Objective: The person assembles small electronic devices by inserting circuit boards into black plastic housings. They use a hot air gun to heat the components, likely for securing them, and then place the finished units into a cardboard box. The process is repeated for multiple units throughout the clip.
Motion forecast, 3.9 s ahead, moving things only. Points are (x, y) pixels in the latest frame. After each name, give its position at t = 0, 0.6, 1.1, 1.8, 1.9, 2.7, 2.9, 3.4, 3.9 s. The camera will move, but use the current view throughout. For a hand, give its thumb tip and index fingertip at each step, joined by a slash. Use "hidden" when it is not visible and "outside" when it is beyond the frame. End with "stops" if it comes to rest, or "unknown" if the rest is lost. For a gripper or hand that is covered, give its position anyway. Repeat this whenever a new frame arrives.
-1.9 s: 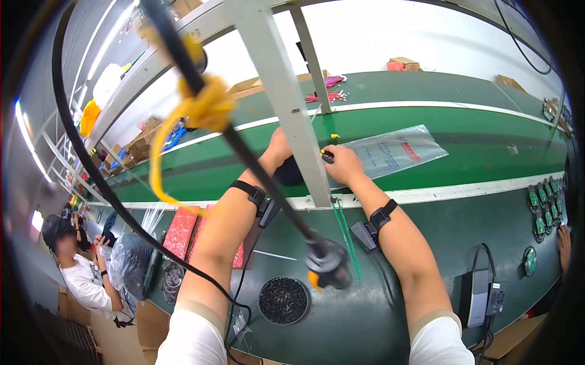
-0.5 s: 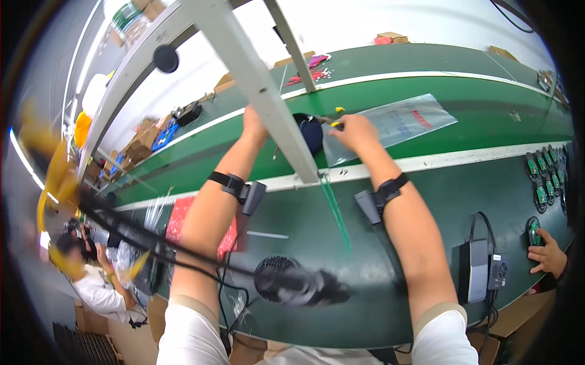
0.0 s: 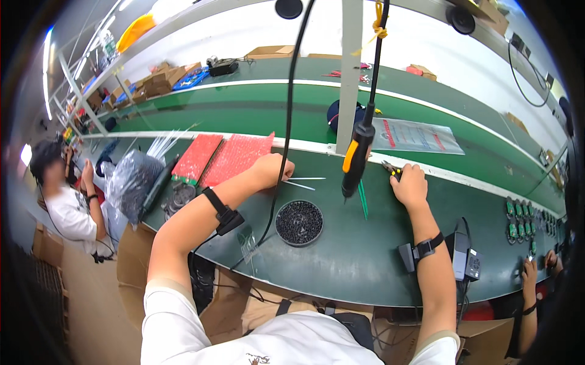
yellow and black cutting pliers: (393, 171) (390, 182) (375, 204) stops
green circuit board: hidden hidden hidden (223, 199) (235, 212) (363, 244) (378, 258) (373, 264) (372, 265)
green circuit board: hidden hidden hidden (197, 206) (207, 215) (210, 201) stops
white zip tie: (300, 185) (312, 173) (323, 172) stops
left hand: (285, 176)/(284, 173) (301, 174)/(299, 173) (231, 182)/(219, 175) (195, 198)/(195, 192) (204, 206)/(204, 200) (212, 201)/(201, 187) (247, 230)/(240, 215) (190, 209)/(172, 200) (189, 191)/(179, 177)
right hand: (394, 178)/(406, 172) (385, 185)/(396, 173) (357, 256)/(360, 245) (322, 268)/(325, 257) (312, 263)/(316, 249) (356, 244)/(359, 236) (374, 256)/(376, 247) (372, 261)/(378, 254) (371, 261)/(377, 254)

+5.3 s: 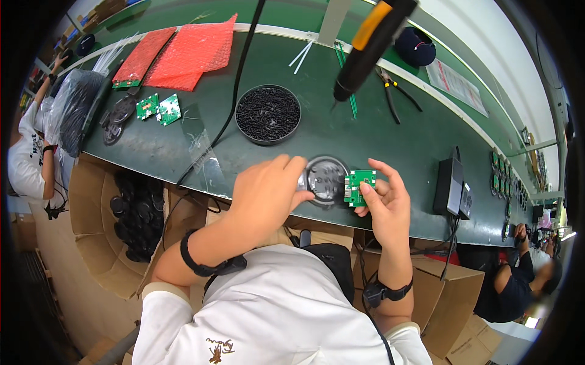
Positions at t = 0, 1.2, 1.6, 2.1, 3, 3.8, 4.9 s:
green circuit board: (360, 187) (335, 185) (337, 185) hidden hidden hidden (323, 189)
round black plastic housing: (324, 181) (330, 183) (335, 186) (339, 191) (340, 193) (339, 197) (322, 185)
left hand: (307, 194)/(303, 168) (321, 224)/(320, 175) (320, 213)/(334, 181) (332, 202)/(331, 180) (335, 202)/(336, 178) (330, 206)/(331, 185) (314, 228)/(322, 192)
right hand: (363, 184)/(368, 162) (347, 185)/(348, 173) (346, 198)/(349, 174) (340, 198)/(343, 180) (344, 200)/(342, 183) (343, 202)/(341, 186) (343, 199)/(338, 180)

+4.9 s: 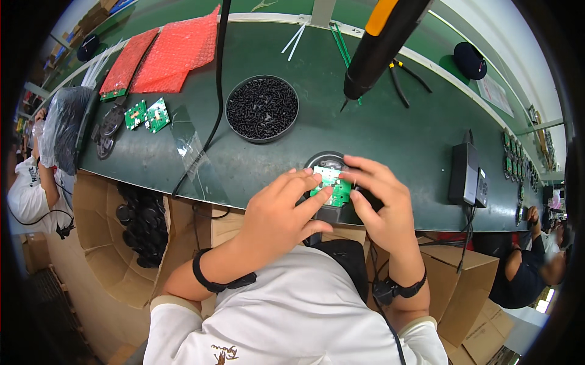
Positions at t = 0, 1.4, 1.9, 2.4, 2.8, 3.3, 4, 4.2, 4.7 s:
black and orange electric screwdriver: (382, 44) outside (408, 64) (434, 85) (431, 97) (427, 106) (415, 105) (411, 103) (418, 116)
left hand: (324, 229)/(330, 191) (257, 110)/(257, 101) (274, 120)/(276, 111) (316, 174)/(320, 163) (316, 177)/(317, 164) (320, 184)/(324, 161) (319, 185)/(322, 163) (319, 184)/(322, 162) (325, 186)/(323, 162)
right hand: (353, 196)/(346, 176) (308, 7)/outside (343, 73)/(341, 57) (375, 85)/(364, 61) (358, 99)/(348, 76) (335, 111)/(347, 86) (309, 119)/(332, 93) (303, 118)/(326, 92) (306, 128)/(337, 107)

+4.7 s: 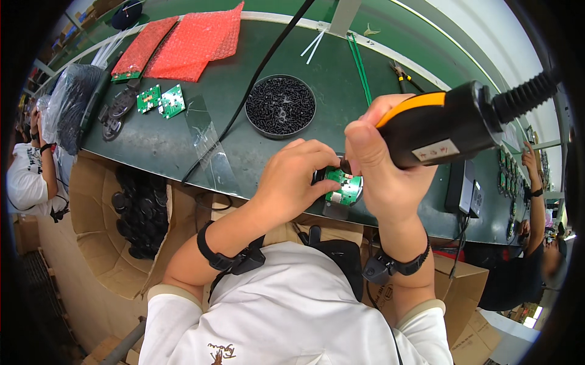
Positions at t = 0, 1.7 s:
black and orange electric screwdriver: (428, 128) outside
green circuit board: (344, 187) (495, 202)
round black plastic housing: (342, 185) (495, 203)
left hand: (334, 186)/(335, 163) (321, 186)/(320, 182)
right hand: (340, 127)/(367, 113) (490, 206)/(493, 207)

